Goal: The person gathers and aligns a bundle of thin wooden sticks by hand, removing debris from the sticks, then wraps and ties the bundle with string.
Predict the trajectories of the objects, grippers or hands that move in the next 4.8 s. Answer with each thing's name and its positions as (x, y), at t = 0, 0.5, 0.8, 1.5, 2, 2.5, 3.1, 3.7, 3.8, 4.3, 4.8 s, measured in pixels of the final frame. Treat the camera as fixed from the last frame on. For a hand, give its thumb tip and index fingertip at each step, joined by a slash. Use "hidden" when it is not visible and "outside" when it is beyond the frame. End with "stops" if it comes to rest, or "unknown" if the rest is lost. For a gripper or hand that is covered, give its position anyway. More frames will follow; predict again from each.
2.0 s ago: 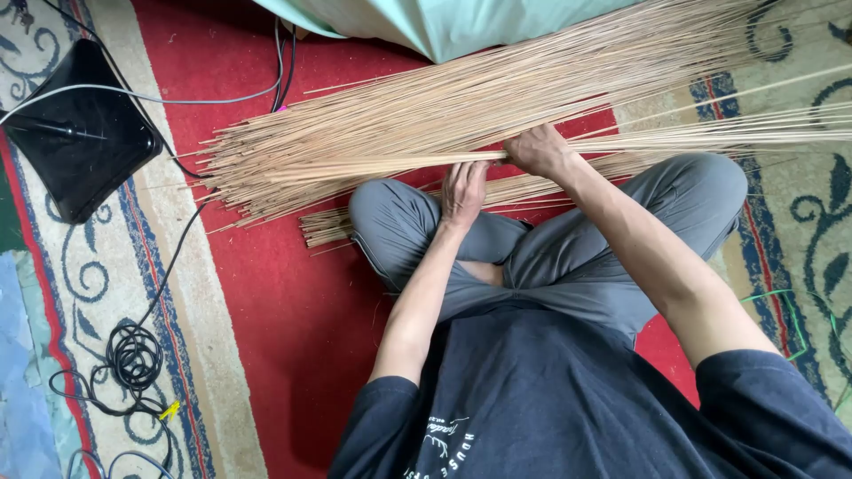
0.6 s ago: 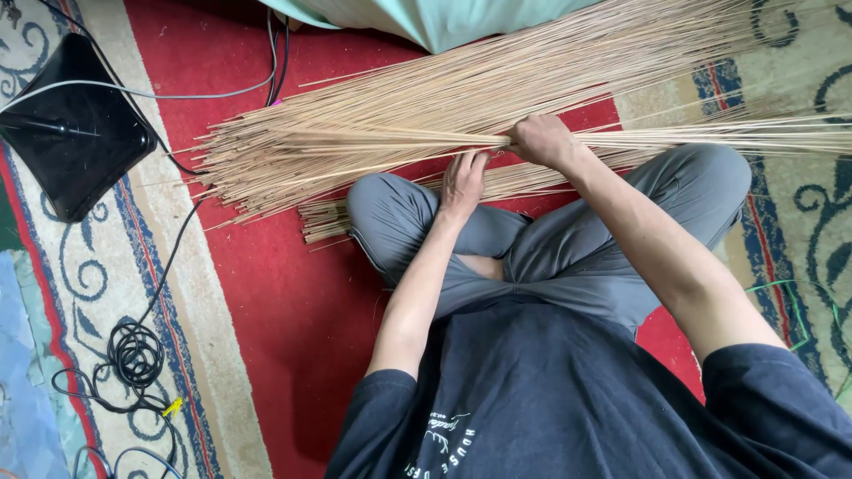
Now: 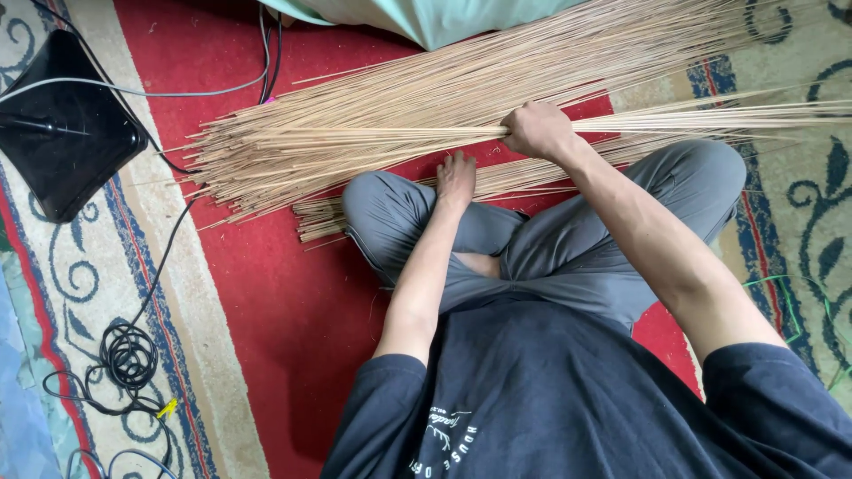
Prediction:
bundle of thin wooden sticks: (566, 128) (565, 131) (559, 143) (567, 132) (565, 143) (579, 113) (589, 106) (569, 134) (570, 131) (568, 138) (564, 141)
left hand: (467, 172)/(470, 167) (478, 160)/(486, 155) (483, 158)/(491, 149) (466, 173)/(470, 169) (485, 160)/(485, 157) (468, 185)/(470, 175) (475, 169)/(478, 160) (489, 161)/(485, 161) (487, 163)/(489, 168) (468, 180)/(472, 165) (488, 162)/(486, 157)
right hand: (507, 139)/(516, 138) (511, 143)/(512, 137) (496, 155)/(508, 155) (510, 146)/(516, 142) (508, 161)/(511, 145) (530, 132)/(537, 133) (538, 108)/(550, 112) (506, 149)/(521, 143) (518, 146)/(527, 141) (519, 151)/(522, 143) (503, 164)/(519, 147)

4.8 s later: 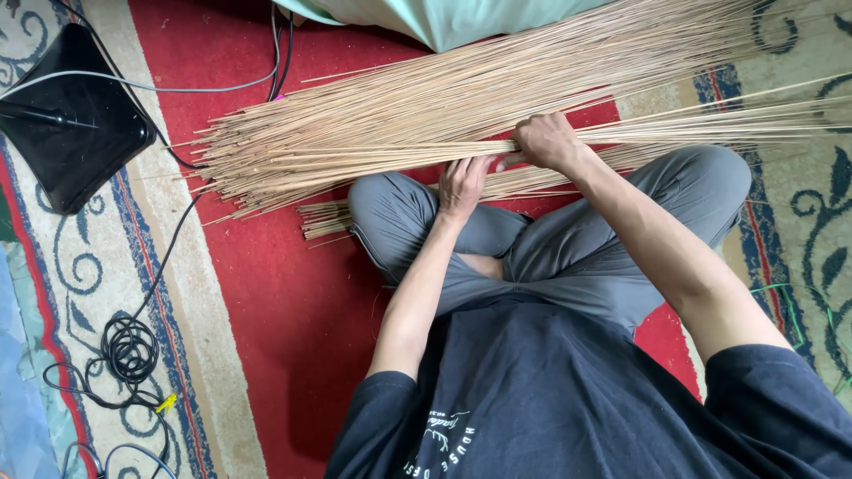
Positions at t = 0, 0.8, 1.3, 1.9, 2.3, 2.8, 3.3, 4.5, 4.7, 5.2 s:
bundle of thin wooden sticks: (570, 140) (566, 132) (567, 142) (567, 137) (567, 129) (570, 127) (565, 125) (570, 128) (565, 119) (574, 118)
left hand: (493, 159)/(492, 153) (468, 177)/(470, 176) (477, 167)/(483, 165) (497, 172)/(493, 173) (473, 177)/(475, 177) (483, 158)/(486, 153) (481, 154)/(488, 151) (488, 153)/(486, 147) (488, 148)/(486, 141) (466, 179)/(468, 176)
right hand: (508, 162)/(524, 146) (511, 145)/(518, 139) (509, 156)/(510, 144) (513, 151)/(526, 144) (508, 143)/(522, 137) (517, 143)/(524, 136) (514, 137)/(524, 131) (508, 149)/(520, 138) (508, 139)/(521, 128) (520, 131)/(525, 128)

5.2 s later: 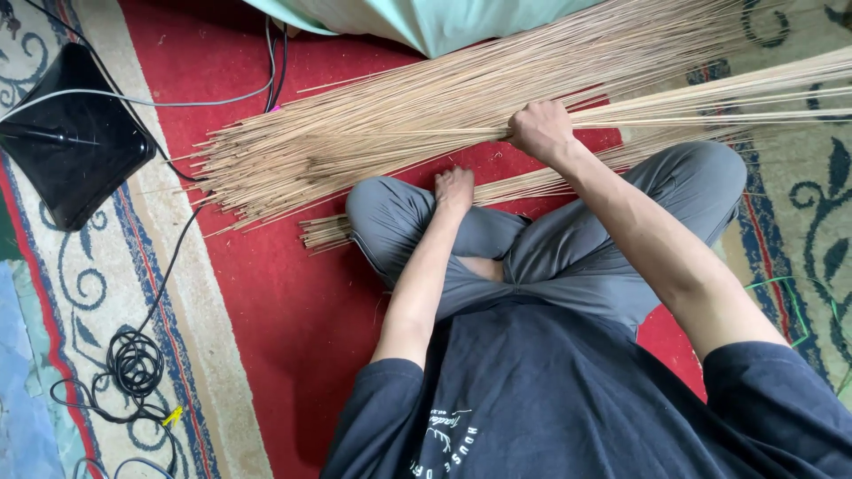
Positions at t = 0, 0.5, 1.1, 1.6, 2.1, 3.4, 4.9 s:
bundle of thin wooden sticks: (570, 121) (558, 142) (563, 113) (564, 123) (556, 115) (561, 122) (555, 130)
left hand: (465, 185)/(467, 182) (469, 164)/(482, 155) (460, 187)/(459, 173) (466, 162)/(466, 159) (479, 155)/(480, 161) (462, 179)/(465, 176) (491, 158)/(491, 162)
right hand: (516, 136)/(521, 133) (505, 159)/(510, 153) (522, 110)/(528, 117) (517, 128)/(523, 126) (510, 131)/(514, 113) (514, 127)/(519, 120) (502, 139)/(507, 120)

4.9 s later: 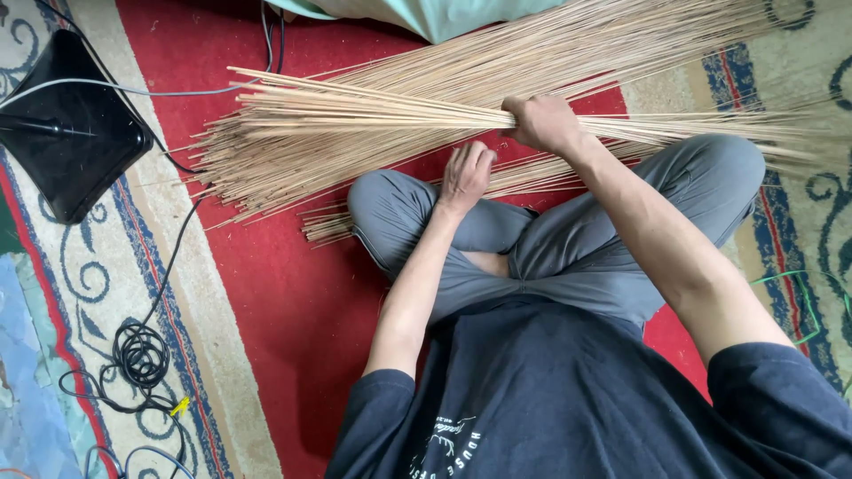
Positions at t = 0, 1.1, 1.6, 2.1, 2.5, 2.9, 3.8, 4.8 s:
left hand: (493, 153)/(493, 158) (471, 164)/(477, 160) (482, 149)/(486, 146) (464, 166)/(468, 160) (480, 153)/(477, 148) (485, 161)/(482, 154) (480, 138)/(477, 131) (478, 157)/(482, 149)
right hand: (505, 134)/(509, 113) (507, 146)/(514, 136) (508, 152)/(516, 143) (510, 132)/(509, 117) (510, 140)/(514, 124) (509, 130)/(512, 112) (493, 133)/(491, 111) (505, 137)/(511, 127)

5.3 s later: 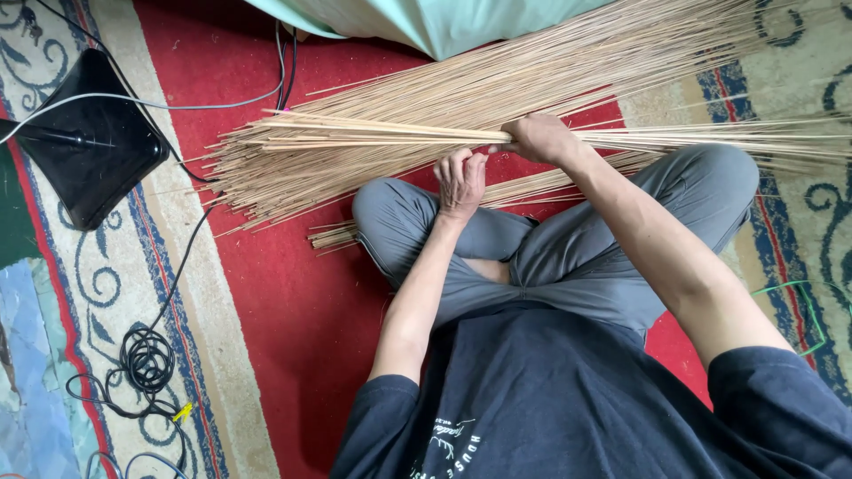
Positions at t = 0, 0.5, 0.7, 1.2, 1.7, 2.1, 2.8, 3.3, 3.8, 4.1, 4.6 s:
left hand: (483, 159)/(486, 154) (473, 187)/(476, 185) (479, 182)/(477, 180) (492, 163)/(489, 167) (471, 180)/(473, 171) (490, 159)/(488, 157) (483, 162)/(493, 150) (493, 187)/(494, 171) (484, 178)/(486, 175) (484, 172)/(493, 160) (485, 159)/(486, 144)
right hand: (498, 150)/(515, 146) (507, 144)/(517, 138) (509, 143)/(516, 136) (496, 147)/(514, 134) (512, 147)/(515, 136) (507, 157)/(509, 142) (508, 153)/(510, 139) (508, 148)/(514, 134) (509, 156)/(517, 143) (508, 163)/(511, 152) (521, 137)/(522, 133)

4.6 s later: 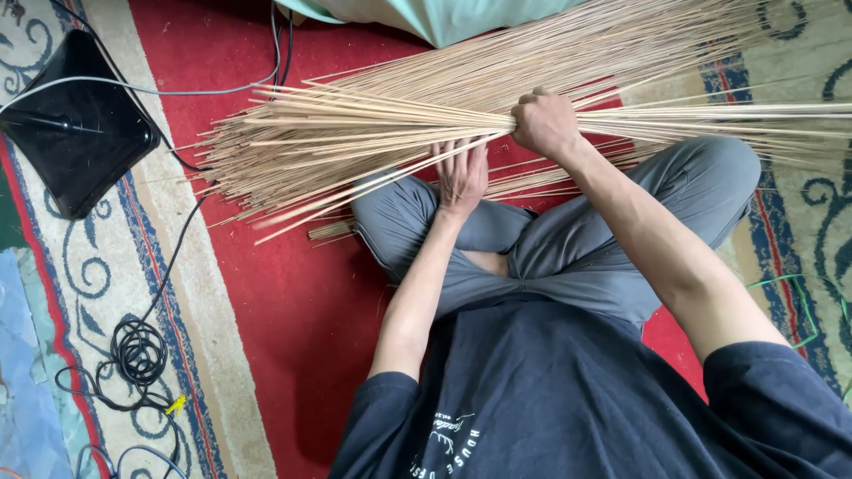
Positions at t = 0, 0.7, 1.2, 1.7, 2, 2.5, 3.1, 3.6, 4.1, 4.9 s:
left hand: (486, 148)/(488, 133) (472, 165)/(469, 166) (485, 152)/(497, 144) (468, 176)/(468, 171) (467, 175)/(466, 166) (492, 153)/(493, 146) (475, 174)/(479, 170) (495, 159)/(497, 157) (481, 172)/(478, 166) (467, 145)/(459, 148)
right hand: (522, 126)/(523, 122) (518, 134)/(524, 130) (508, 147)/(507, 133) (506, 120)/(521, 116) (507, 137)/(507, 124) (502, 149)/(509, 137) (505, 137)/(519, 129) (501, 139)/(518, 120) (511, 131)/(516, 122) (516, 112)/(520, 104)

